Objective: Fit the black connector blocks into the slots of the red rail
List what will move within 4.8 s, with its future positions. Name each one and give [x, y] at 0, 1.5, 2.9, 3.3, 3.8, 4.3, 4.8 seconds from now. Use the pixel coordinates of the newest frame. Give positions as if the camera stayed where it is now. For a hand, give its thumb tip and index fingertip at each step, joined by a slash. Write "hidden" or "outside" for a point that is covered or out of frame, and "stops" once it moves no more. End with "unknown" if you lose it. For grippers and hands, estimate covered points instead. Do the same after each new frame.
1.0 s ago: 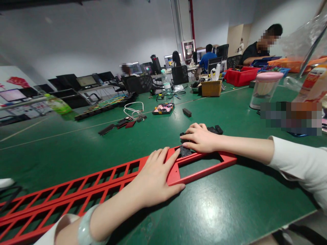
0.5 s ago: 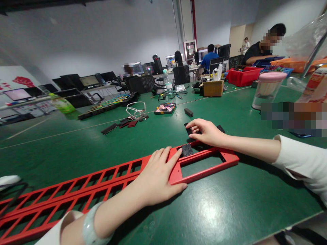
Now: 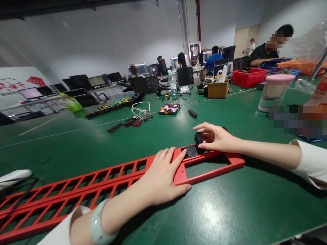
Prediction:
black connector block: [199, 139] [200, 146] [199, 148] stops
right hand: [200, 149]/[195, 133] [200, 155]/[194, 144] [199, 154]/[193, 146] [198, 150]/[194, 143] [199, 144]/[198, 142] [200, 139]/[198, 138] [203, 149]/[197, 137]

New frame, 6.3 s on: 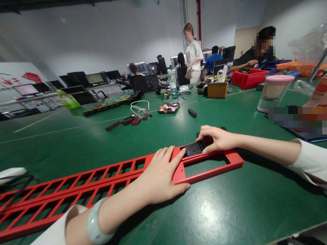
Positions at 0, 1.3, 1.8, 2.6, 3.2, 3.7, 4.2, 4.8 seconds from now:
right hand: [204, 154]/[199, 144] [203, 155]/[197, 145] [201, 151]/[197, 147] [201, 137]/[202, 139] [202, 137]/[197, 137] [198, 139]/[199, 138] [198, 138]/[195, 133] [201, 139]/[198, 134]

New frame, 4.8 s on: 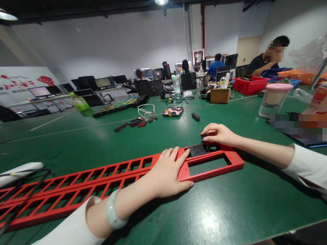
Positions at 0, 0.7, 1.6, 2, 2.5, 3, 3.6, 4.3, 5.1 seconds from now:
black connector block: [204, 139] [209, 144] stops
right hand: [205, 140]/[202, 135] [211, 151]/[207, 142] [211, 151]/[207, 145] stops

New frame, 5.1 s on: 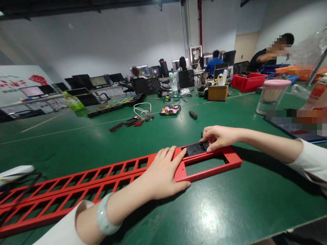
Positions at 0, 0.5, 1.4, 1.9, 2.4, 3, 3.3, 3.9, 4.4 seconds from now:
black connector block: hidden hidden hidden [203, 135] [203, 133] [203, 134] [203, 134] [205, 135] [194, 154]
right hand: [208, 153]/[202, 145] [209, 149]/[203, 143] [203, 136]/[204, 137] [204, 136]/[204, 139] [203, 137]/[202, 136] [202, 138]/[202, 140] [201, 138]/[202, 141] [202, 139]/[202, 137] [197, 162]/[197, 154]

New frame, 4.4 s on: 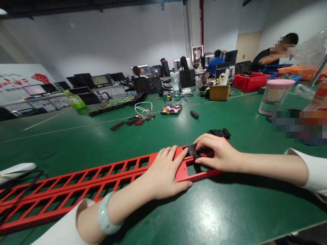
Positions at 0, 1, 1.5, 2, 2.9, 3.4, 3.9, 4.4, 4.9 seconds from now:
black connector block: [196, 154] [196, 168] [193, 169] [192, 169] [192, 169] [195, 169] [195, 166] stops
right hand: [199, 162]/[198, 153] [198, 177]/[191, 169] [198, 176]/[191, 171] [198, 176]/[190, 172] [207, 198]/[190, 169] [202, 190]/[192, 167] [202, 171]/[194, 159] [212, 137]/[207, 137] [210, 138]/[207, 136]

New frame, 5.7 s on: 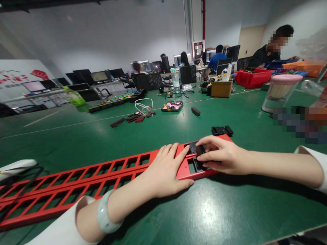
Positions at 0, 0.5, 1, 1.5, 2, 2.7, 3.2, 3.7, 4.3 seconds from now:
black connector block: [201, 152] [206, 159] [205, 162] stops
right hand: [207, 167]/[199, 163] [207, 172]/[199, 154] [207, 175]/[196, 156] [207, 172]/[196, 157] [207, 174]/[196, 158] [207, 172]/[195, 158] [206, 174]/[196, 161] [206, 174]/[201, 164] [208, 176]/[203, 165]

